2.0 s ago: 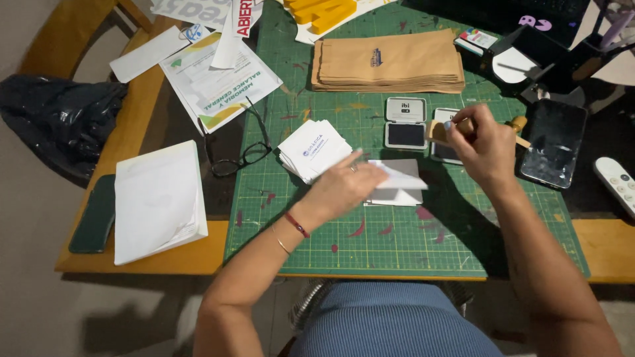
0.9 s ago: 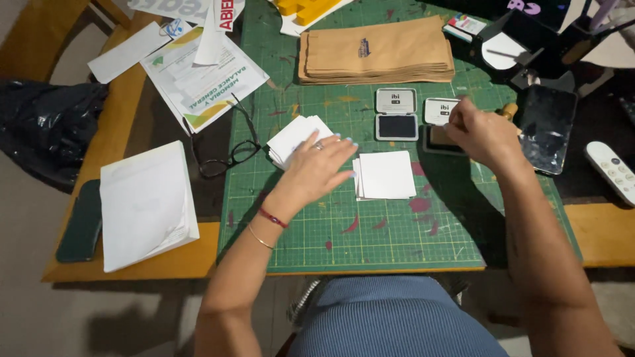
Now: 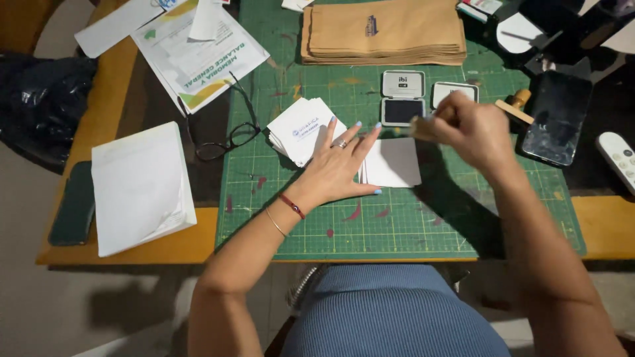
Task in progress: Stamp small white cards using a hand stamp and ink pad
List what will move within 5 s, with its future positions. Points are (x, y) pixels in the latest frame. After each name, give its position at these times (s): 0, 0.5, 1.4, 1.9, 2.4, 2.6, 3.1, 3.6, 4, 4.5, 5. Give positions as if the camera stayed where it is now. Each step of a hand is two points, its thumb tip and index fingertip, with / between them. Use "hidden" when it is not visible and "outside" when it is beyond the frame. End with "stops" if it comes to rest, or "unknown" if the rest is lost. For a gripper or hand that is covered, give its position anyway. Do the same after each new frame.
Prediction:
wooden hand stamp: (429, 129) (387, 158) (457, 107) (453, 123) stops
white card: (391, 163) (391, 163) (391, 163) (393, 158) (314, 96) (307, 122) (311, 127) (302, 128) stops
open ibi ink pad: (453, 107) (453, 107) (453, 107) (453, 107) (453, 107) (453, 107) (453, 107) (453, 107) (453, 107) (453, 107) (454, 121)
left hand: (381, 192)/(378, 126) (377, 192)/(378, 125) (381, 194)/(392, 142) (378, 177)/(390, 153) (300, 122)/(313, 106) (298, 137)/(296, 146) (313, 153)/(315, 127) (370, 179)/(372, 133) (371, 187)/(372, 136) stops
right hand: (425, 124)/(439, 113) (384, 161)/(398, 147) (464, 98)/(472, 94) (461, 113)/(469, 107) (460, 114)/(470, 108) (461, 114)/(471, 110) (459, 115)/(470, 108) (459, 116)/(472, 112) (450, 116)/(461, 105) (451, 116)/(464, 105) (448, 119)/(459, 108)

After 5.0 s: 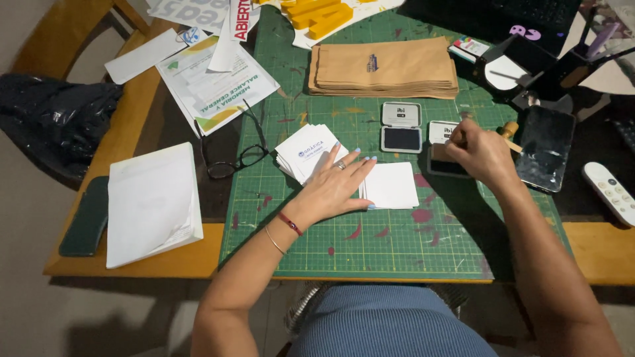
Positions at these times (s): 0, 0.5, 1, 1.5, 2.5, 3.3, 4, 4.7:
wooden hand stamp: (447, 152) (448, 150) (446, 149) (446, 149) (390, 182) (387, 181) (453, 138) (452, 140)
left hand: (374, 207)/(374, 161) (374, 206)/(374, 161) (374, 207)/(374, 163) (374, 208)/(374, 162) (375, 214)/(376, 153) (376, 206)/(380, 154) (379, 212)/(386, 172) (372, 202)/(386, 187)
right hand: (444, 148)/(454, 138) (448, 147)/(461, 132) (448, 146)/(459, 134) (448, 146)/(458, 133) (388, 180)/(397, 166) (386, 182)/(393, 170) (457, 134)/(469, 120) (459, 135)/(468, 123)

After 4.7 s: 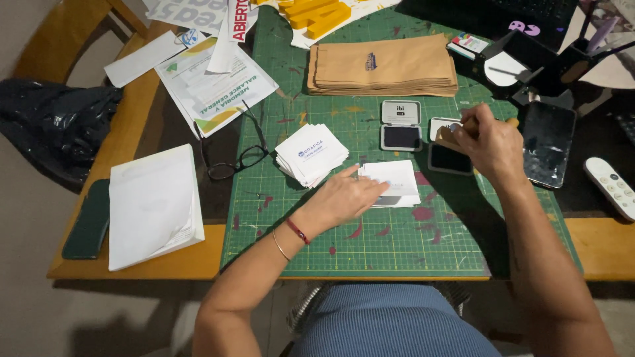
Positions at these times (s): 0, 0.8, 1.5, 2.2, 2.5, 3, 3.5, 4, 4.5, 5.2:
wooden hand stamp: (452, 136) (455, 133) (451, 155) (450, 154) (449, 154) (450, 154) (448, 154) (394, 150) (351, 152) (303, 152)
white card: (388, 179) (315, 114) (312, 146) (312, 148) (313, 146) (311, 140) (306, 105) (293, 120) (277, 107) (254, 99)
left hand: (373, 199)/(387, 185) (297, 130)/(304, 116) (311, 165)/(297, 171) (308, 162)/(295, 169) (296, 154)/(298, 162) (299, 144)/(300, 149) (291, 124)/(296, 106) (282, 113)/(288, 116) (262, 109)/(267, 107) (240, 106)/(247, 98)
right hand: (460, 131)/(469, 119) (461, 129)/(470, 118) (454, 151)/(463, 141) (454, 148)/(465, 139) (454, 148)/(466, 139) (454, 147)/(465, 139) (451, 146)/(462, 138) (397, 145)/(396, 134) (349, 148)/(356, 135) (298, 146)/(298, 139)

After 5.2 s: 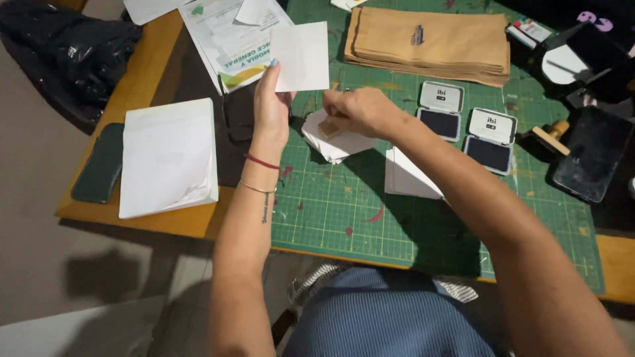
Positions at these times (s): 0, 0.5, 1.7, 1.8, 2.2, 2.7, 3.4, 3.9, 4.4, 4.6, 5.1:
wooden hand stamp: (333, 125) (333, 126) (468, 133) (468, 132) (471, 130) (472, 130) (475, 129) (478, 127) (492, 123) (489, 122) (437, 119)
white card: (300, 57) (312, 60) (371, 135) (372, 134) (374, 132) (378, 132) (369, 132) (370, 132) (384, 129) stops
left hand: (276, 64)/(284, 56) (282, 64)/(290, 55) (377, 148)/(341, 87) (380, 149)/(344, 87) (373, 155)/(354, 89) (372, 154)/(357, 89) (352, 154)/(345, 94) (353, 154)/(345, 99) (381, 140)/(384, 104) (405, 175)/(411, 149) (406, 187)/(411, 165)
right hand: (329, 118)/(331, 110) (330, 124)/(328, 107) (473, 134)/(481, 121) (474, 135)/(482, 121) (475, 129)/(484, 118) (478, 127)/(489, 117) (484, 126)/(491, 118) (485, 123)/(496, 115) (499, 122)/(509, 111) (492, 120)/(505, 110) (438, 112)/(449, 105)

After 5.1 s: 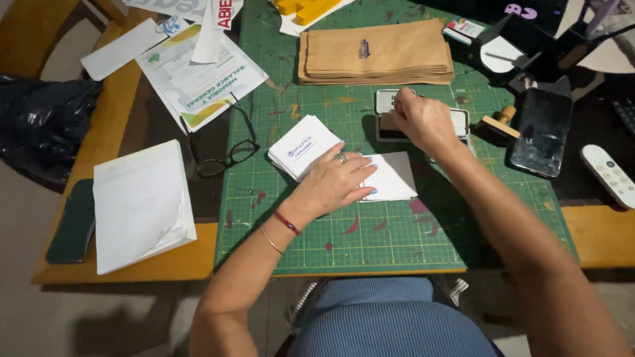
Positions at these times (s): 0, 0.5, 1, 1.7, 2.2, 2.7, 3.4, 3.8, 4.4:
wooden hand stamp: (395, 121) (393, 120) (398, 127) (384, 171) (377, 172) (378, 172) (439, 123) (441, 121) (442, 117)
white card: (388, 176) (388, 176) (388, 176) (388, 176) (388, 176) (388, 176) (388, 176) (386, 175) (309, 140)
left hand: (374, 191)/(376, 169) (370, 186)/(372, 167) (368, 204)/(361, 134) (371, 205)/(371, 138) (368, 203)/(368, 137) (371, 205)/(369, 139) (371, 202)/(380, 162) (367, 186)/(379, 176) (286, 149)/(300, 144)
right hand: (394, 115)/(403, 107) (394, 115)/(403, 107) (401, 121)/(410, 111) (385, 170)/(393, 158) (377, 173)/(388, 161) (378, 173)/(388, 161) (438, 116)/(449, 106) (442, 115)/(451, 105) (449, 112)/(457, 104)

